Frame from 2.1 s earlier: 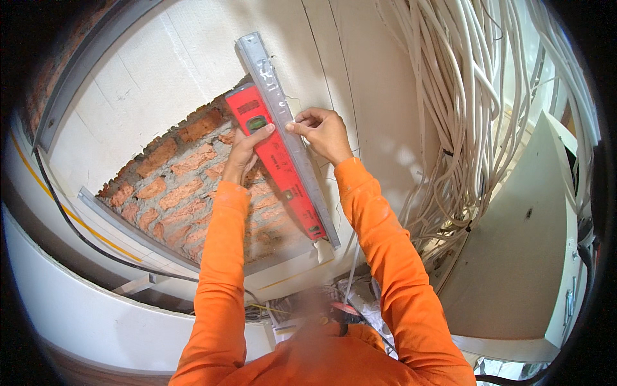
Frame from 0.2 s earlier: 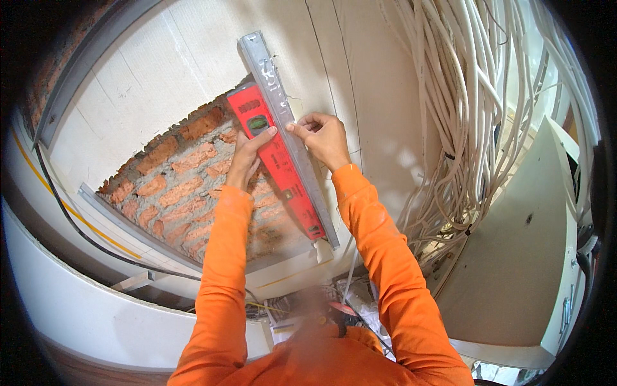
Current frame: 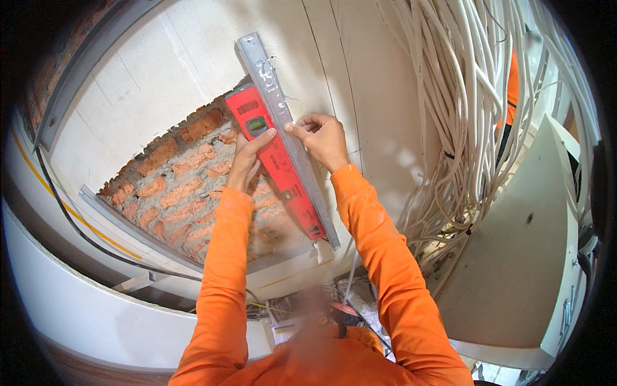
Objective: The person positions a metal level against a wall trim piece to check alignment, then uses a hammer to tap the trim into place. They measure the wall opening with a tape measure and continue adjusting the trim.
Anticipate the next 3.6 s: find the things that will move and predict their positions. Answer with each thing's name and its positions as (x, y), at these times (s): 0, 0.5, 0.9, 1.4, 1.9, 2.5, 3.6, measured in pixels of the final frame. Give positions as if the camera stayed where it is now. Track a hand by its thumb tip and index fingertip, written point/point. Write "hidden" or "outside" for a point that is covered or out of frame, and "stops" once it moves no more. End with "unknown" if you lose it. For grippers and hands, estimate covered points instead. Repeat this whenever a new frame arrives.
red spirit level: (280, 166) (273, 167) (270, 166) (272, 164) (267, 164) (268, 157) hidden
grey metal angle trim: (294, 145) (285, 144) (283, 140) (285, 140) (276, 132) (274, 126) hidden
left hand: (272, 129)/(268, 117) (262, 133)/(256, 119) (257, 133)/(257, 122) (257, 133)/(256, 125) (251, 134)/(250, 129) (282, 128)/(278, 122) (341, 122)/(335, 114)
right hand: (288, 130)/(300, 130) (284, 131)/(296, 131) (282, 132)/(294, 133) (282, 130)/(295, 130) (281, 131)/(294, 129) (280, 131)/(293, 129) (277, 120)/(293, 113)

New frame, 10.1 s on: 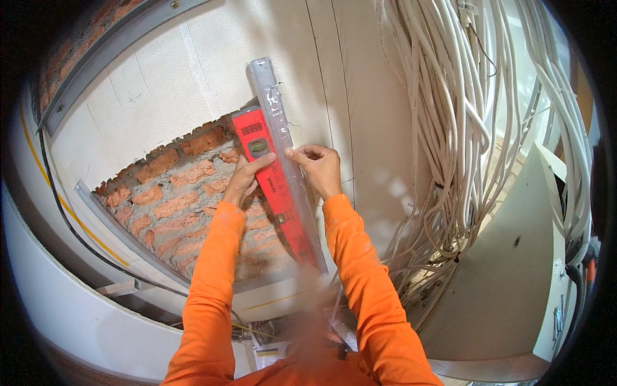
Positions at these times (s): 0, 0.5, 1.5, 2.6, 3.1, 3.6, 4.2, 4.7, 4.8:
left hand: (272, 155)/(270, 141) (265, 156)/(262, 142) (281, 184)/(280, 160) (317, 200)/(295, 161) (316, 200)/(296, 162) (316, 202)/(295, 161) (245, 138)/(232, 131) (249, 127)/(250, 115) (246, 125)/(249, 113)

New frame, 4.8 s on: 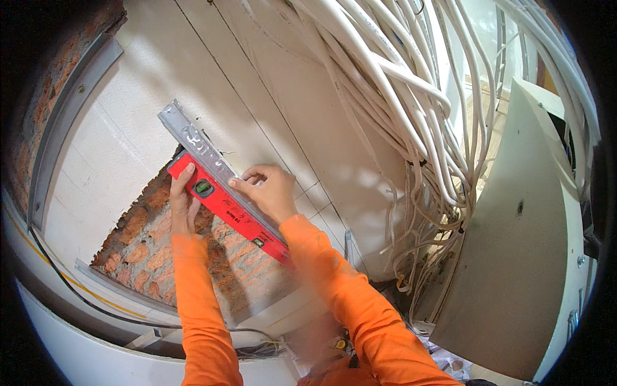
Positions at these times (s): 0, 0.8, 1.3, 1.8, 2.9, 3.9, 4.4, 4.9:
red spirit level: (234, 216) (234, 215) (232, 214) (232, 215) (239, 213) (239, 218) (250, 215) (243, 216)
grey metal angle trim: (239, 193) (238, 191) (238, 192) (238, 192) (248, 186) (240, 189) (256, 190) (249, 190)
left hand: (190, 167)/(192, 153) (187, 158)/(197, 150) (186, 158)/(195, 151) (188, 158)/(198, 150) (192, 172)/(190, 165) (252, 209)/(242, 186) (270, 215)/(257, 189) (262, 210)/(254, 185)
right hand: (233, 185)/(247, 181) (234, 184)/(247, 182) (232, 184)/(247, 182) (233, 183)/(248, 180) (242, 178)/(253, 177) (243, 180)/(256, 162) outside unknown

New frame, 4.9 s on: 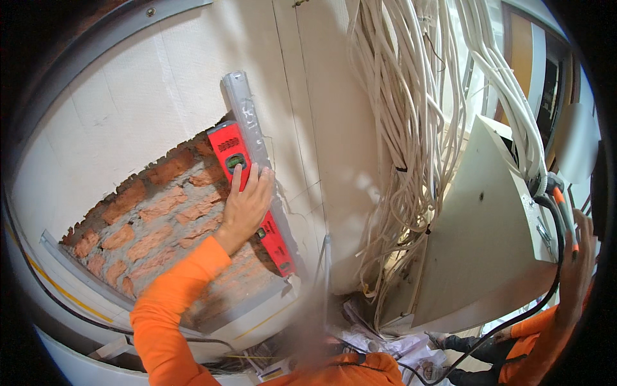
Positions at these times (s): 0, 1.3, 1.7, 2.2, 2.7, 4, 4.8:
red spirit level: (253, 203) (258, 200) (261, 202) (253, 205) (235, 209) (259, 205) (282, 208)
grey metal angle trim: (263, 178) (273, 173) (272, 175) (264, 176) (240, 181) (271, 169) (295, 167)
hammer with orange and black handle: hidden hidden (435, 259) (316, 172) (306, 197) (184, 272) (294, 204)
left hand: (271, 200)/(271, 172) (273, 196)/(275, 171) (273, 194)/(275, 169) (266, 195)/(268, 171) (233, 191)/(241, 169) (276, 190)/(278, 170) (293, 183)/(290, 155)

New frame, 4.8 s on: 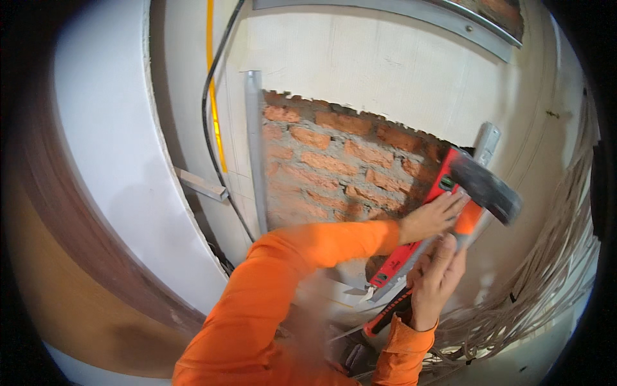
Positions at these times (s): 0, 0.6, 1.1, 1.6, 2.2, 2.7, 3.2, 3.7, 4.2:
red spirit level: (419, 233) (412, 212) (410, 209) (411, 210) (405, 214) (409, 210) (407, 211) (411, 209) (407, 213)
grey metal angle trim: (453, 214) (436, 203) (433, 201) (434, 203) (434, 199) (435, 202) (433, 200) (434, 202) (427, 202)
hammer with orange and black handle: (455, 236) (461, 210) (472, 196) (473, 197) (428, 207) (419, 230) (463, 212) (471, 195) (457, 210)
left hand: (442, 224)/(457, 203) (423, 216)/(441, 204) (424, 214)/(436, 204) (425, 215)/(438, 204) (412, 209)/(426, 195) (426, 220)/(439, 208) (425, 215)/(436, 202) (425, 216)/(437, 206) (413, 216)/(429, 204)
right hand: (441, 236)/(431, 232) (454, 209)/(459, 205) (465, 194)/(468, 189) (465, 193)/(469, 190) (416, 207)/(427, 195) (411, 235)/(417, 227) (457, 215)/(457, 211) (464, 193)/(467, 191) (450, 207)/(455, 205)

